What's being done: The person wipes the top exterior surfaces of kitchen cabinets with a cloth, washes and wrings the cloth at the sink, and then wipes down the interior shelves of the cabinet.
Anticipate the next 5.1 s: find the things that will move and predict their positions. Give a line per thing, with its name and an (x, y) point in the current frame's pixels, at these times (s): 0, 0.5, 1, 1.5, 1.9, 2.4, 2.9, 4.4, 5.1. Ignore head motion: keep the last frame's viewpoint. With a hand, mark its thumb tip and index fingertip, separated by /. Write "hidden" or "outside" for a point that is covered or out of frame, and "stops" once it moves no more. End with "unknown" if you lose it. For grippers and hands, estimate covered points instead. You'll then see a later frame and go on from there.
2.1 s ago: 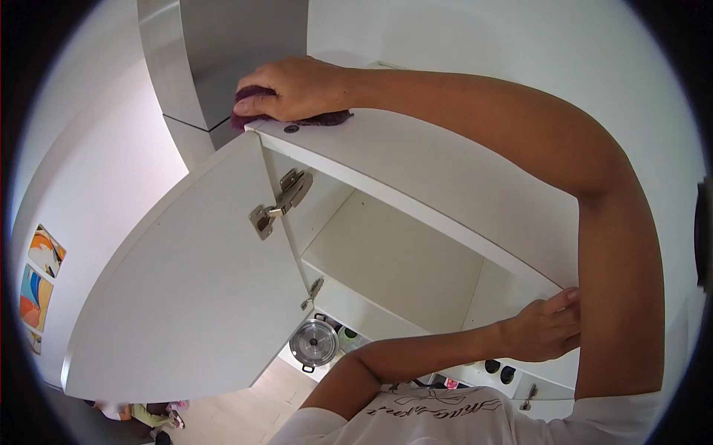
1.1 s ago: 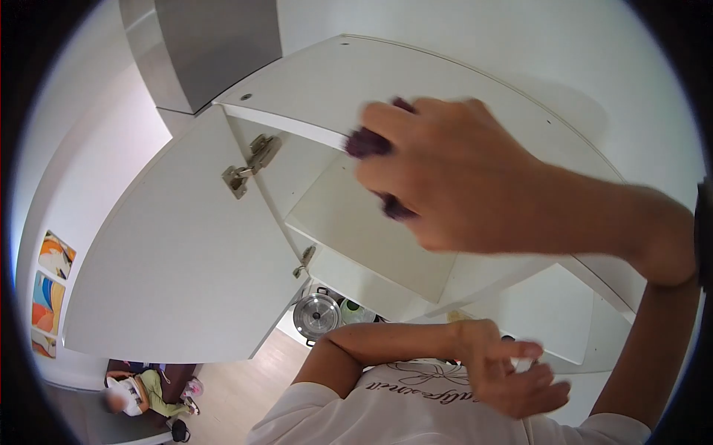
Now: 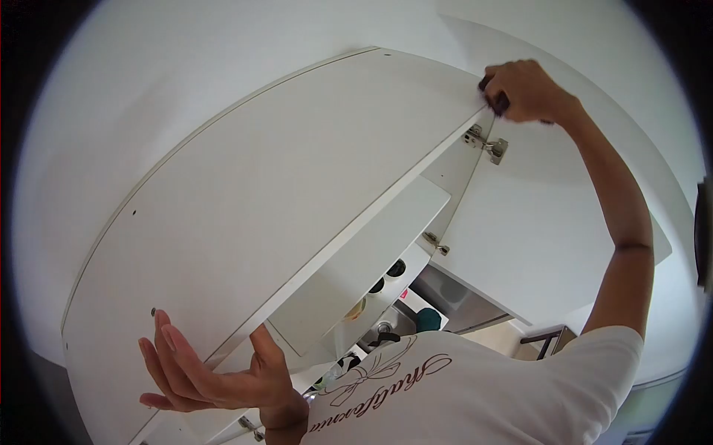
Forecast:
dark purple cloth: (498, 98) (486, 135) (236, 346) (509, 112) (455, 63) (425, 47) (481, 84) (508, 315) (438, 301)
left hand: (238, 302)/(166, 319) (223, 410)/outside (220, 436)/outside (243, 321)/(195, 310) (245, 321)/(203, 315) (241, 318)/(199, 317) (242, 360)/(216, 392) (263, 346)/(239, 348) (300, 352)/(278, 359)
right hand: (511, 102)/(509, 98) (484, 119)/(477, 95) (246, 384)/(213, 378) (504, 102)/(510, 82) (438, 59)/(432, 53) (409, 46)/(409, 37) (441, 71)/(445, 66) (514, 298)/(512, 295) (437, 288)/(435, 285)

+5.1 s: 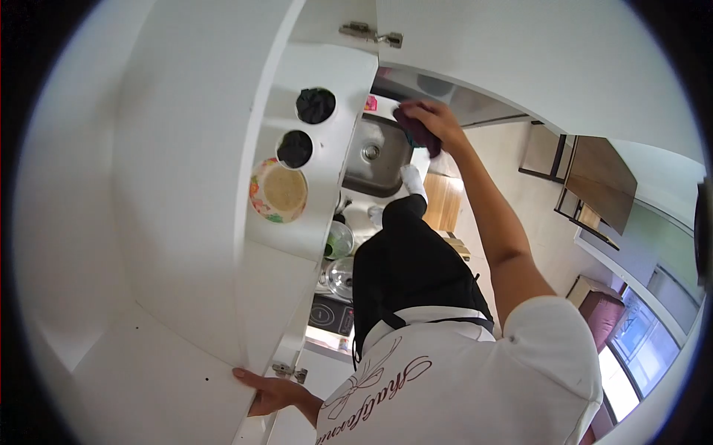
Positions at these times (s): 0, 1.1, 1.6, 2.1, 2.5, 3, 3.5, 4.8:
dark purple cloth: (418, 129) hidden hidden hidden hidden (364, 108) (382, 181) (384, 181)

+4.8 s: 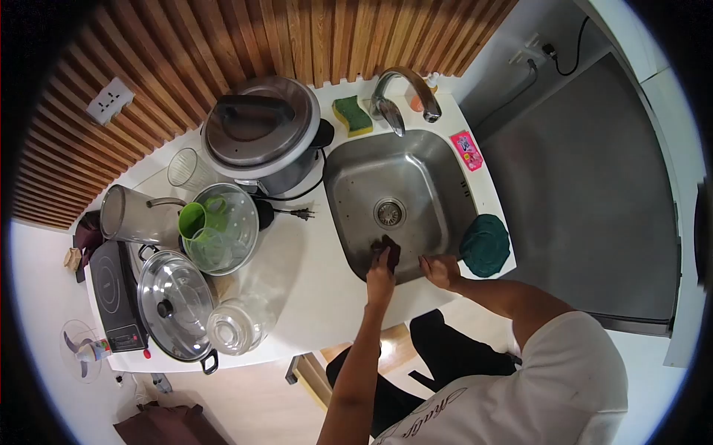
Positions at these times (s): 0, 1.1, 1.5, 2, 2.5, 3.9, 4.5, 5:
dark purple cloth: (387, 251) (418, 211) (406, 173) (409, 179) (406, 171) (376, 180) (396, 184) (388, 169)
chrome faucet handle: (391, 117) (394, 111) (395, 111) (404, 112) (409, 120) stops
left hand: (387, 263)/(386, 244) (409, 190)/(397, 186) (395, 145)/(390, 149) (406, 141)/(401, 138) (399, 144)/(396, 139) (350, 165)/(363, 163) (380, 164)/(386, 161) (373, 166)/(376, 165)
right hand: (422, 258)/(424, 261) (394, 120)/(394, 97) (392, 117)/(390, 98) (392, 115)/(389, 96) (400, 138)/(405, 116) (390, 173)/(383, 155) (386, 157)/(386, 160) (387, 161)/(389, 164)

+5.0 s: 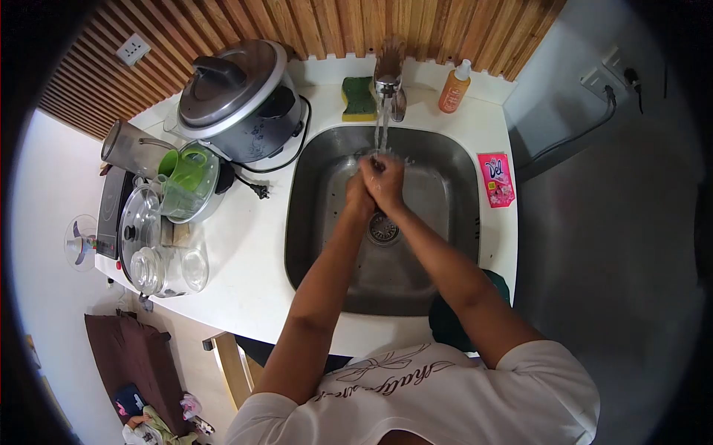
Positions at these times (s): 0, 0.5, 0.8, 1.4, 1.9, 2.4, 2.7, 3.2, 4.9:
dark purple cloth: (378, 169) (359, 207) (362, 202) (381, 200) (360, 190) (372, 180) (377, 195) (359, 185) (373, 197)
left hand: (367, 162)/(374, 163) (377, 187)/(382, 170) (355, 167)/(365, 169) (382, 165)/(392, 174) (345, 164)/(361, 166) (372, 180)/(378, 180) (348, 174)/(356, 176) (348, 177)/(359, 179) (360, 180)/(371, 174)
right hand: (366, 156)/(371, 161) (386, 173)/(384, 156) (359, 166)/(361, 170) (378, 152)/(385, 153) (369, 166)/(369, 160) (363, 170)/(368, 175) (387, 175)/(392, 157) (348, 185)/(353, 178) (370, 163)/(374, 169)

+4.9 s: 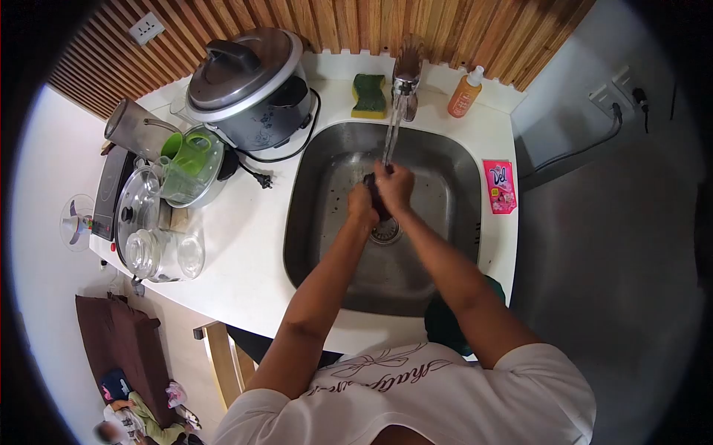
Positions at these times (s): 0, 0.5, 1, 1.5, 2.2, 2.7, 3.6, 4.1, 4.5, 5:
dark purple cloth: (377, 195) (384, 202) (378, 188) (379, 182) (365, 189) (388, 180) (388, 184) (395, 206) (387, 195) (380, 186)
left hand: (365, 177)/(376, 172) (381, 173)/(386, 175) (361, 159)/(367, 160) (380, 177)/(374, 181) (330, 155)/(326, 162) (374, 169)/(383, 161) (378, 165)/(375, 158) (414, 243)/(415, 239) (407, 221)/(403, 220) (399, 223)/(404, 217)
right hand: (376, 161)/(380, 167) (388, 161)/(395, 163) (403, 155)/(401, 144) (374, 165)/(376, 172) (387, 158)/(386, 158) (386, 155)/(387, 157) (412, 144)/(407, 153) (362, 201)/(365, 205) (374, 199)/(373, 202) (371, 164)/(364, 161)

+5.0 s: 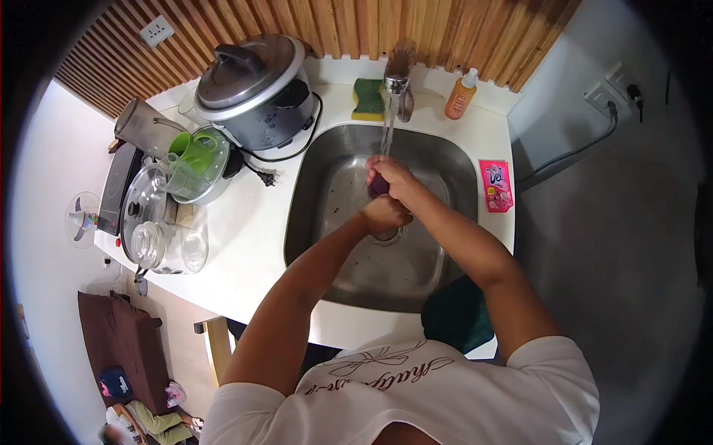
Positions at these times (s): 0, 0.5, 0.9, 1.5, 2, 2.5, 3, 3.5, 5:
dark purple cloth: (379, 186) (384, 214) (383, 187) (375, 171) (378, 177) (375, 182) (360, 185) (392, 184) (370, 189)
left hand: (397, 221)/(402, 216) (373, 181)/(374, 179) (369, 163)/(378, 162) (368, 149)/(369, 150) (364, 185)/(360, 171) (382, 169)/(377, 151) (347, 180)/(362, 175) (391, 161)/(385, 159) (355, 170)/(369, 161)
right hand: (370, 164)/(363, 161) (368, 165)/(359, 162) (363, 155)/(365, 154) (383, 159)/(395, 161) (391, 164)/(387, 151) (380, 164)/(379, 159) (357, 172)/(365, 166) (397, 124)/(399, 130) (355, 171)/(355, 161)

